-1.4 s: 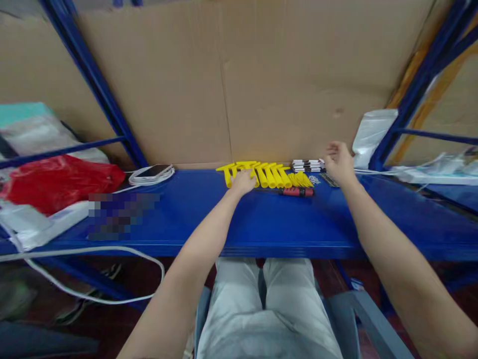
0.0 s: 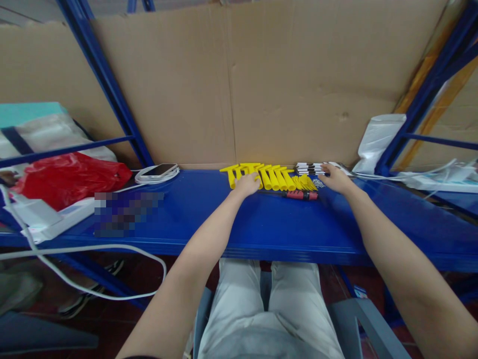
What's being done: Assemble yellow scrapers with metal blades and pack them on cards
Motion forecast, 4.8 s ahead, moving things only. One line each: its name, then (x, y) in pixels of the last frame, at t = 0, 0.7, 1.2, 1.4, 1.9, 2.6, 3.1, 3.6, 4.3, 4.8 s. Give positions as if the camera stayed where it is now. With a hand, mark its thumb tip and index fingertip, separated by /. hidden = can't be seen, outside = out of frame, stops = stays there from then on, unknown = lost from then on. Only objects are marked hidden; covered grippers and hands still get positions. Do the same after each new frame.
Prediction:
yellow scraper handle: (247, 171) (250, 170) (248, 168) (245, 148) (249, 157) (256, 172) (257, 175) (260, 179) (264, 179) (265, 180)
metal scraper blade: hidden hidden hidden hidden hidden hidden (340, 183) (285, 157) (276, 171) (276, 173)
left hand: (257, 180)/(259, 175) (254, 179)/(255, 174) (248, 171)/(246, 165) (247, 158)/(239, 146) (252, 157)/(250, 151) (258, 170)/(255, 169) (261, 175)/(256, 174) (264, 178)/(258, 177) (270, 180)/(265, 178) (269, 179)/(265, 178)
right hand: (318, 176)/(317, 166) (318, 175)/(317, 166) (317, 176)/(315, 167) (317, 175)/(315, 167) (323, 173)/(322, 166) (328, 183)/(339, 182) (335, 182)/(338, 180) (291, 160)/(292, 163) (281, 173)/(283, 176) (281, 175)/(282, 178)

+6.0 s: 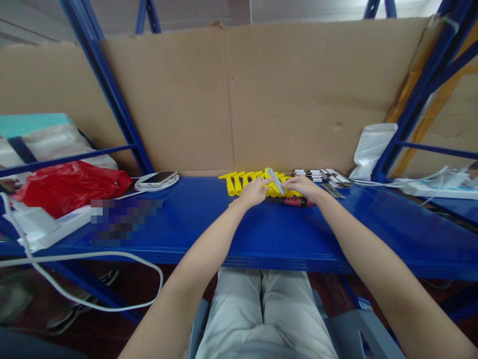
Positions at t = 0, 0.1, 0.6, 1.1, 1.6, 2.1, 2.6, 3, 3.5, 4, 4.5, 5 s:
yellow plastic clamp plate: hidden hidden hidden hidden hidden hidden hidden (306, 187) (304, 176) (295, 179) (293, 170) (283, 181)
right hand: (280, 186)/(281, 188) (280, 187)/(282, 189) (280, 187)/(279, 189) (277, 183)/(281, 187) (279, 179)/(281, 183) (285, 175)/(284, 181) (306, 187)/(303, 183) (305, 189)/(297, 185) (302, 174)/(298, 174) (296, 177)/(296, 175) (294, 173)/(295, 171) (282, 177)/(286, 179)

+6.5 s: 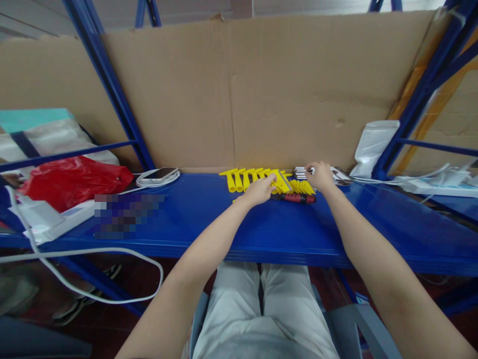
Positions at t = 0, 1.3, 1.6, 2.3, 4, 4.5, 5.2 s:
small metal screw: hidden hidden (315, 182) (286, 177) (280, 178) hidden hidden
left hand: (273, 187)/(276, 182) (273, 188)/(275, 182) (275, 187)/(277, 182) (280, 190)/(281, 188) (267, 189)/(275, 174) (265, 188)/(270, 172) (264, 187)/(270, 171)
right hand: (306, 172)/(302, 170) (316, 188)/(318, 183) (315, 181)/(315, 178) (285, 176)/(285, 178) (275, 178)/(277, 182) (310, 177)/(305, 177) (320, 188)/(318, 189)

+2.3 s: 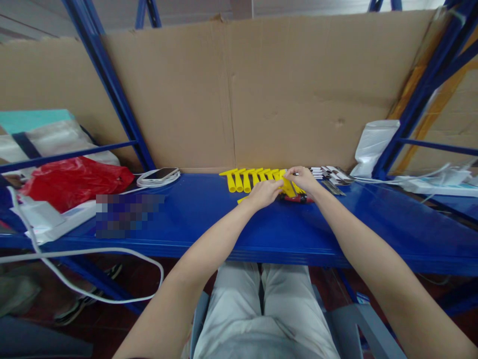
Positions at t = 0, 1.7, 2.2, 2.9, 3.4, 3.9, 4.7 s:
yellow scraper handle: (274, 189) (269, 187) (267, 186) (266, 186) (267, 186) (266, 186) (261, 194)
yellow plastic clamp plate: (288, 184) (279, 183) (277, 180) (277, 180) (277, 180) (277, 180) (269, 170)
left hand: (280, 190)/(281, 188) (267, 189)/(275, 174) (265, 188)/(271, 172) (265, 187)/(271, 171) (265, 187)/(271, 171) (266, 187)/(271, 171) (273, 186)/(273, 181)
right hand: (285, 176)/(285, 178) (275, 178)/(277, 181) (310, 176)/(305, 177) (320, 188)/(318, 188) (319, 189)/(317, 189) (317, 189)/(317, 187) (315, 185)/(310, 184)

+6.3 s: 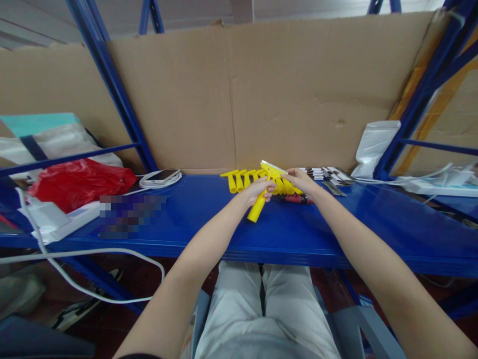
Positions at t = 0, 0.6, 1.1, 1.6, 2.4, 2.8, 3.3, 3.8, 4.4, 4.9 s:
metal scraper blade: (273, 167) (264, 166) (261, 165) hidden hidden hidden hidden hidden hidden hidden
yellow plastic clamp plate: (272, 173) (264, 171) (261, 170) (262, 170) (262, 171) (263, 171) (263, 171) (259, 172) stops
red and black screwdriver: (296, 198) (295, 198) (289, 188) (301, 171) (311, 159) (311, 159) (311, 159) (300, 162) stops
left hand: (278, 187)/(273, 180) (271, 185)/(267, 180) (269, 183)/(265, 179) (268, 183)/(265, 179) (269, 184)/(266, 180) (269, 185)/(267, 180) (270, 184)/(267, 180) (267, 185)/(263, 180) stops
right hand: (279, 173)/(282, 172) (299, 205)/(304, 201) (292, 192)/(297, 193) (306, 149)/(313, 160) (334, 138)/(330, 151) (334, 138)/(332, 152) (333, 139)/(331, 150) (313, 152)/(315, 148) (313, 149)/(317, 150) (319, 142)/(316, 148)

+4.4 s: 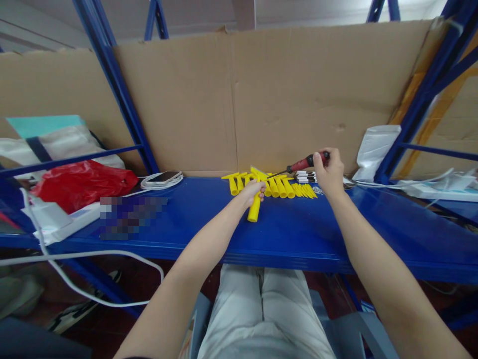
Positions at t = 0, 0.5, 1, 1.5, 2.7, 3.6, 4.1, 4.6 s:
right hand: (314, 152)/(318, 153) (319, 146)/(317, 152) (320, 145)/(324, 154) stops

